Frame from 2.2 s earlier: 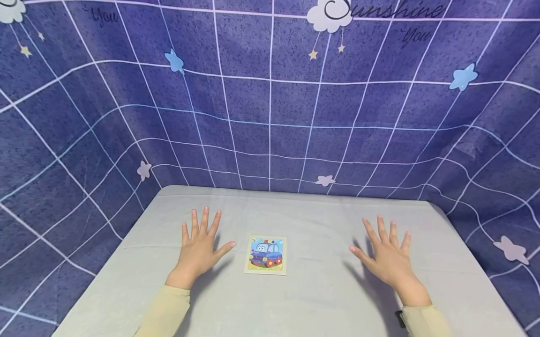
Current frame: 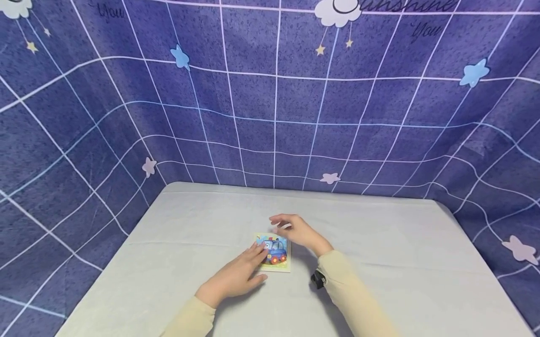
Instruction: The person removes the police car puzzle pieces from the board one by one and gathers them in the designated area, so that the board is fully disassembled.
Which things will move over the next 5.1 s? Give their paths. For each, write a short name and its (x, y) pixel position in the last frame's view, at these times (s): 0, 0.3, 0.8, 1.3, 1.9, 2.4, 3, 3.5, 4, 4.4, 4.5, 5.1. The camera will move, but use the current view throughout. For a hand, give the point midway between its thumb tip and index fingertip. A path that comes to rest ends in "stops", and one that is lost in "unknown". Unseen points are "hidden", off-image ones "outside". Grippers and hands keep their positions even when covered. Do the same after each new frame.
light blue sky corner puzzle piece: (261, 241) (261, 241) (261, 241) (262, 239) (265, 235) (294, 228) (304, 233) (304, 233) hidden hidden hidden (304, 234)
right hand: (267, 226) (259, 235) (254, 239) (254, 239) (258, 234) (289, 226) (300, 232) (299, 233) (281, 229) (262, 238) stops

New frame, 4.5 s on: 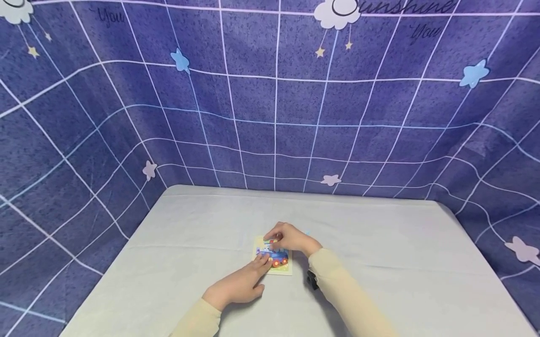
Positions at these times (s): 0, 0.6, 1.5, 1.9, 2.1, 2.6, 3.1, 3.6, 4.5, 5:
puzzle piece with roof siren: (272, 242) (272, 241) (304, 227) (324, 235) stops
right hand: (262, 244) (263, 244) (299, 226) (320, 233) (321, 234) (320, 234) (293, 231) (275, 246) (277, 242) (280, 236)

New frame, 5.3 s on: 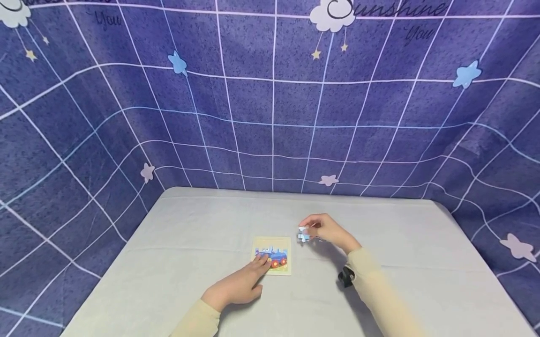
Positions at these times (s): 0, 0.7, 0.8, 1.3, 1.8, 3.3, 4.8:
blue sky corner puzzle piece with dark spot: (303, 234) (343, 236) stops
puzzle piece with blue car hood: (261, 252) (261, 252) (261, 252) (261, 252) (261, 252) (261, 253) (306, 251)
right hand: (297, 230) (337, 232) (337, 233) (337, 235) (320, 227) (254, 252) (302, 250)

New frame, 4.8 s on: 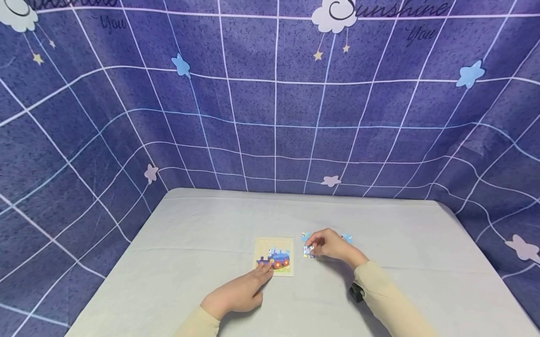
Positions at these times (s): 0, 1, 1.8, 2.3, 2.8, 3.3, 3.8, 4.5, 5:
puzzle piece with car windshield: (274, 255) (274, 254) (274, 252) (293, 246) (329, 251) stops
right hand: (305, 251) (271, 253) (270, 250) (290, 241) (326, 248) (326, 249) (315, 242) (278, 255) (279, 254)

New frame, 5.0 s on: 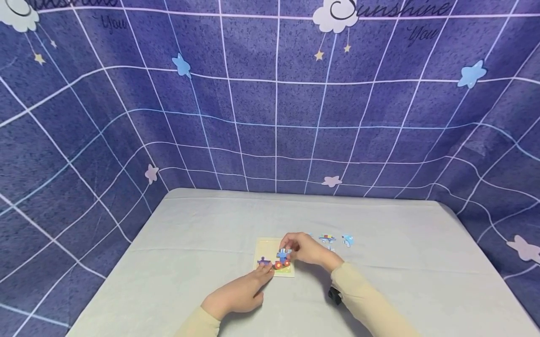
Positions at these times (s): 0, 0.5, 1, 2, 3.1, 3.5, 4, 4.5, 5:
puzzle piece with blue car side: (284, 255) (301, 246) (344, 248) (347, 257) stops
yellow corner puzzle piece with bumper: (263, 262) (263, 262) (263, 262) (263, 262) (263, 262) (263, 266) (263, 265) (270, 254) (305, 259)
right hand: (280, 254) (297, 242) (341, 246) (338, 249) (262, 253) (258, 259) (258, 260) (265, 249) (302, 253)

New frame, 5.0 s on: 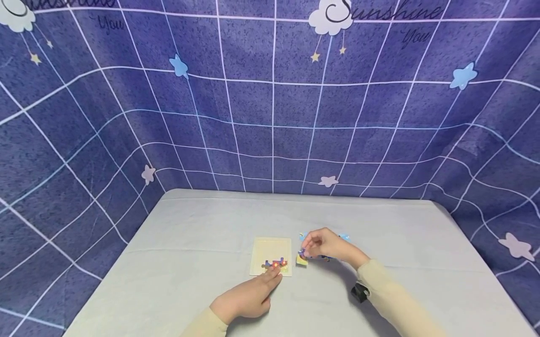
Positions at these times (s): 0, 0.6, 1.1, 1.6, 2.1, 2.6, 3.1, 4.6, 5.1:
yellow corner puzzle piece with bumper: (302, 258) (307, 269) stops
puzzle piece with red front wheel: (272, 266) (272, 266) (272, 266) (272, 266) (272, 266) (270, 265) (272, 262) (328, 272) (329, 273)
right hand: (299, 253) (303, 266) (301, 261) (280, 253) (266, 260) (264, 262) (266, 257) (324, 269) (320, 265)

